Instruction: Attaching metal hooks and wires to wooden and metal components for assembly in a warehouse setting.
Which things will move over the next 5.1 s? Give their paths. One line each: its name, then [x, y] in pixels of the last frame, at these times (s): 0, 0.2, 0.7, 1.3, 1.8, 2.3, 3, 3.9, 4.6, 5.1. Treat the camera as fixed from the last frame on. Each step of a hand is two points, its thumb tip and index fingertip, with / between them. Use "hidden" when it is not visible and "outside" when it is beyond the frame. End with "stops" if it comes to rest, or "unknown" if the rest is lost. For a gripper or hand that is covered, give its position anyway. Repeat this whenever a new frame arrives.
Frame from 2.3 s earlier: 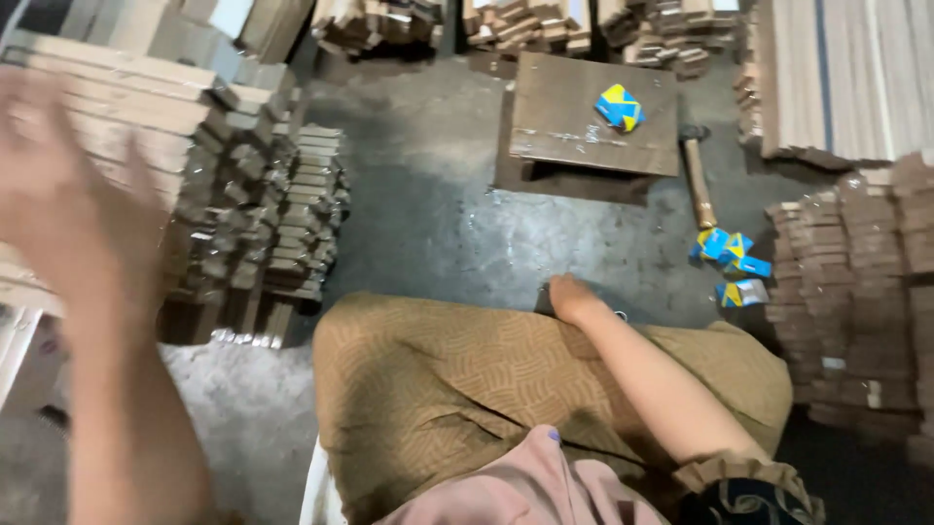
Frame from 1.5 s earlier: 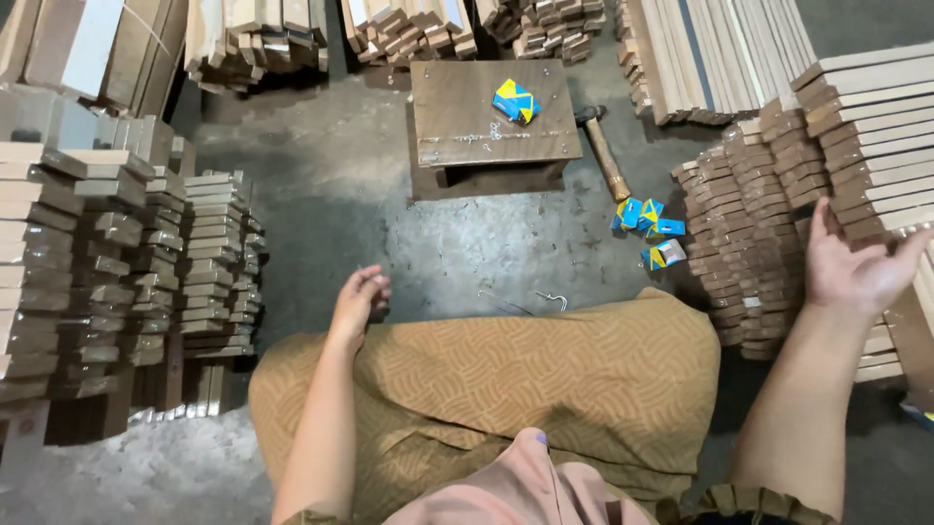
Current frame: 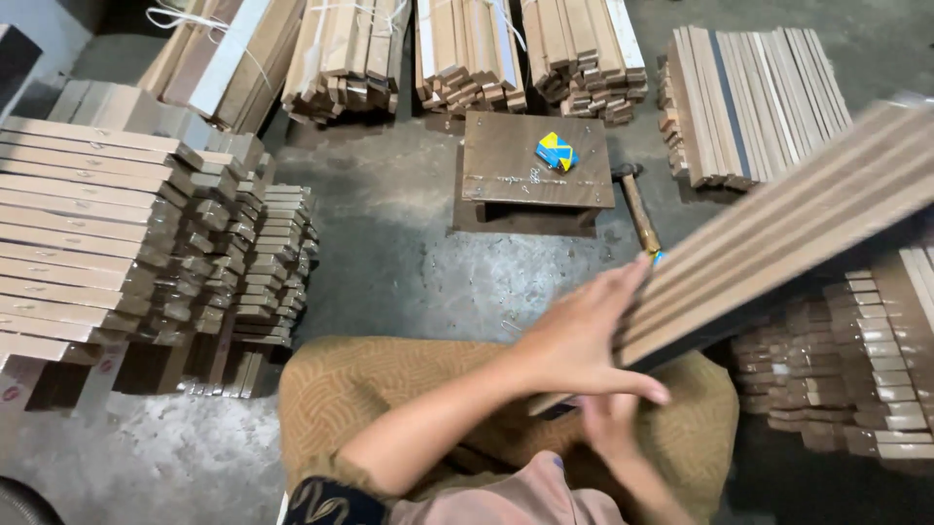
bundle of wooden slats: [759, 241] [687, 204] [494, 262] [486, 256] stops
black-faced wooden slat with label: [781, 277] [705, 223] [500, 277] [496, 277] [496, 277] [496, 277] [496, 277] [497, 283] [533, 268] [524, 260]
small metal screw eye: hidden hidden hidden hidden hidden hidden [549, 184] [607, 210] hidden hidden
left hand: [656, 390]/[634, 253] [618, 329]/[589, 216] [491, 293]/[502, 241] [482, 292]/[475, 249] [453, 264]/[456, 250] [457, 263]/[461, 251] [464, 279]/[465, 267] [457, 287]/[466, 280] [501, 306]/[514, 289] [509, 310]/[525, 272]
right hand: [596, 387]/[616, 372] [537, 354]/[552, 319] [569, 266]/[567, 254] [557, 158]/[577, 127] [571, 151]/[585, 129] [563, 180]/[554, 174] [550, 183]/[554, 182] [612, 211]/[613, 207] [652, 286]/[654, 279] [615, 308]/[617, 302]

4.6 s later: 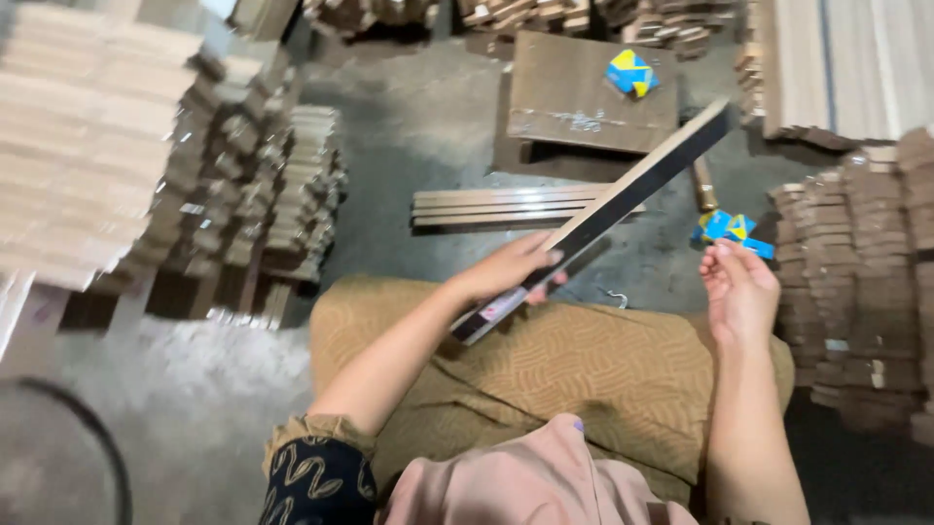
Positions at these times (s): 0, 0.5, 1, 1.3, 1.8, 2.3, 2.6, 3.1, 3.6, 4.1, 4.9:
black-faced wooden slat with label: [591, 223] [593, 214] [565, 310] [543, 257] [514, 364] [514, 367] [502, 366] [493, 386] [495, 385] [495, 383] [493, 369]
small metal screw eye: hidden hidden hidden hidden [595, 312] [591, 309] [575, 312] [569, 324] [568, 325] hidden hidden
left hand: [554, 263]/[567, 245] [577, 271]/[593, 228] [509, 284]/[550, 299] [545, 241]/[547, 216] [558, 292]/[583, 288] [559, 293]/[573, 305] [557, 308]/[538, 295] [547, 325]/[530, 314] [547, 324]/[531, 318] [548, 322]/[534, 316] [538, 306]/[526, 303]
right hand: [718, 251]/[720, 244] [679, 273]/[681, 267] [628, 298]/[621, 319] [537, 360]/[521, 358] [609, 315]/[611, 317] [603, 312]/[608, 310] [585, 304]/[584, 305] [566, 326]/[573, 316] [568, 326]/[571, 324] [570, 319]/[569, 328] [555, 308]/[564, 308]

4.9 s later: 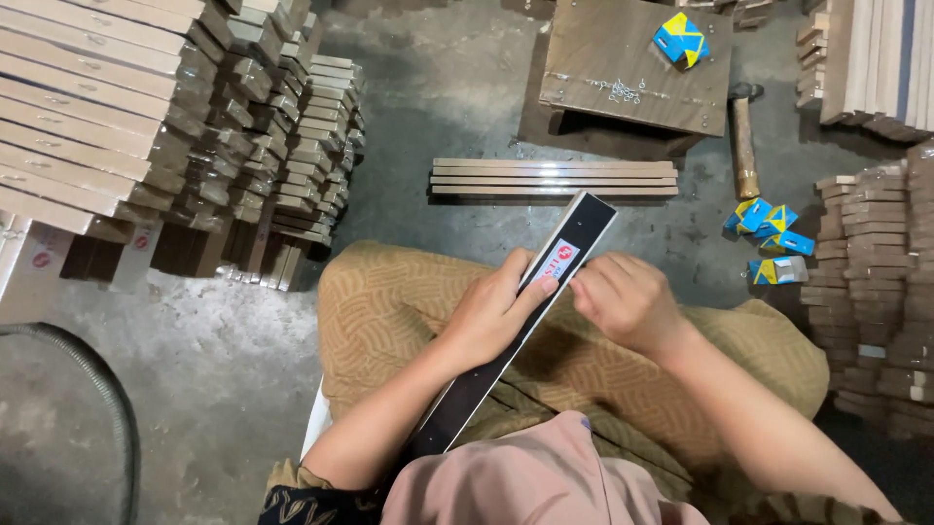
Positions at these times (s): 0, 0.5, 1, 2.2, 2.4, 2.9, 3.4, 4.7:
black-faced wooden slat with label: [502, 343] [488, 334] [454, 344] [459, 339] [461, 338] [445, 335] [472, 344] [462, 336]
thin metal rod: hidden hidden [632, 173] [544, 288] [545, 290] [527, 296] [724, 229] hidden
small metal screw eye: hidden [554, 279] [526, 283] [530, 284] [528, 285] [509, 275] hidden hidden
left hand: [554, 281]/[542, 277] [538, 283]/[536, 252] [506, 282]/[521, 254] [503, 284]/[516, 253] [502, 281]/[516, 253] [485, 273]/[497, 242] [513, 283]/[523, 256] [494, 281]/[505, 254]
right hand: [572, 285]/[581, 285] [551, 243]/[557, 246] [665, 151]/[665, 154] [559, 284]/[552, 277] [559, 295]/[557, 287] [540, 317]/[543, 313] [688, 206]/[699, 202] [536, 277]/[532, 259]

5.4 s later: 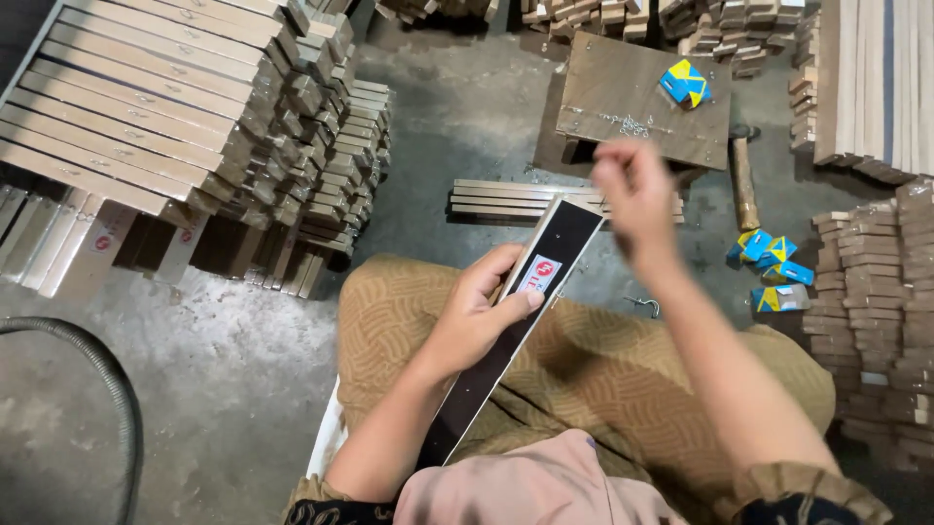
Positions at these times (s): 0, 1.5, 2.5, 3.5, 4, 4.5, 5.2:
black-faced wooden slat with label: [498, 344] [484, 319] [569, 236] [530, 134] [520, 133] [538, 152] [544, 198]
thin metal rod: [578, 255] [527, 303] [652, 226] [624, 113] [624, 109] [671, 212] [533, 293]
small metal screw eye: hidden hidden hidden hidden [627, 128] [637, 231] [534, 291]
left hand: [542, 295]/[544, 268] [517, 258]/[524, 241] [546, 294]/[538, 247] [508, 209]/[523, 203] [502, 203]/[519, 198] [520, 219]/[530, 214] [526, 263]/[534, 255]
right hand: [607, 166]/[608, 155] [514, 356]/[528, 319] [565, 243]/[613, 252] [627, 144]/[635, 144] [630, 134]/[643, 139] [640, 234]/[639, 223] [540, 290]/[539, 290]

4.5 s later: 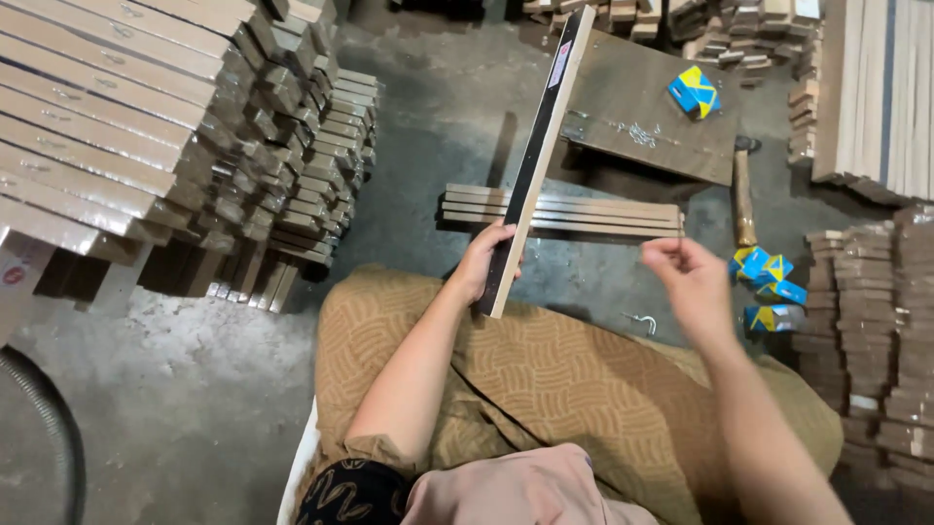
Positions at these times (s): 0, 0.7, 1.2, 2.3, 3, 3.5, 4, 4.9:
black-faced wooden slat with label: [537, 157] [543, 209] [539, 199] [546, 193] stops
thin metal rod: [680, 233] [533, 318] [515, 337] [552, 270] [521, 324] [516, 325] hidden hidden
small metal screw eye: [642, 251] [535, 315] [532, 309] stops
left hand: [516, 229]/[525, 223] [522, 279]/[529, 268] [523, 277]/[525, 260] [529, 274]/[522, 272] stops
right hand: [645, 254]/[645, 243] [541, 315]/[541, 315] [538, 310]/[539, 311] stops

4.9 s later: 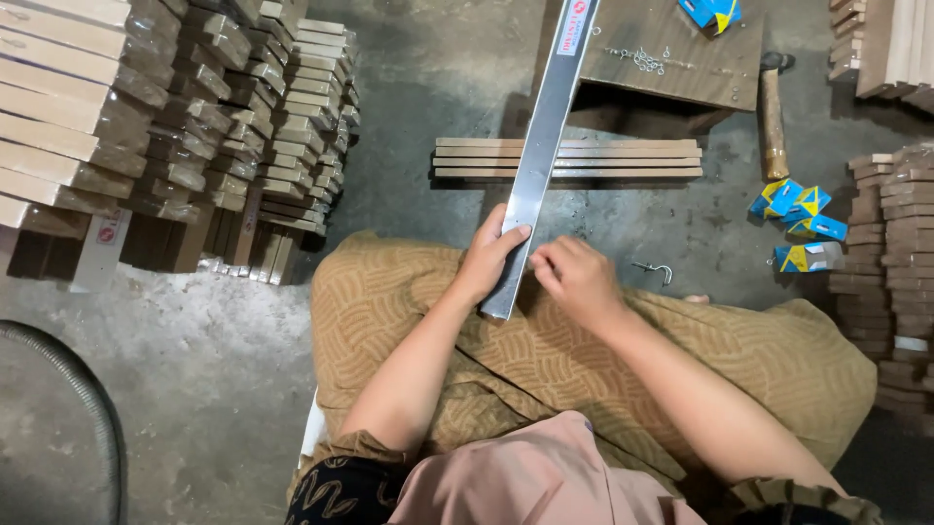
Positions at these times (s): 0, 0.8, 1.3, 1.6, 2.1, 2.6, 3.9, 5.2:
black-faced wooden slat with label: [541, 140] [541, 142] [533, 130] [558, 164] [598, 203] [445, 170] [594, 204] [438, 167]
thin metal rod: hidden [525, 285] [593, 240] [593, 299] [586, 345] [541, 361] [602, 346] [582, 421]
small metal screw eye: [530, 261] [528, 263] [533, 290] [538, 312] [554, 370] hidden [587, 452] [556, 354]
left hand: [529, 226]/[521, 226] [528, 227]/[521, 227] [525, 230]/[522, 218] [534, 275]/[531, 259] [548, 330]/[550, 312] [489, 306]/[475, 296] [565, 420]/[549, 374] [533, 355]/[504, 319]
right hand: [536, 261]/[537, 265] [536, 261]/[546, 270] [624, 252]/[606, 238] [705, 253]/[650, 279] [694, 290]/[625, 318] [579, 442]/[577, 403] [610, 224]/[616, 216] [597, 515]/[603, 517]

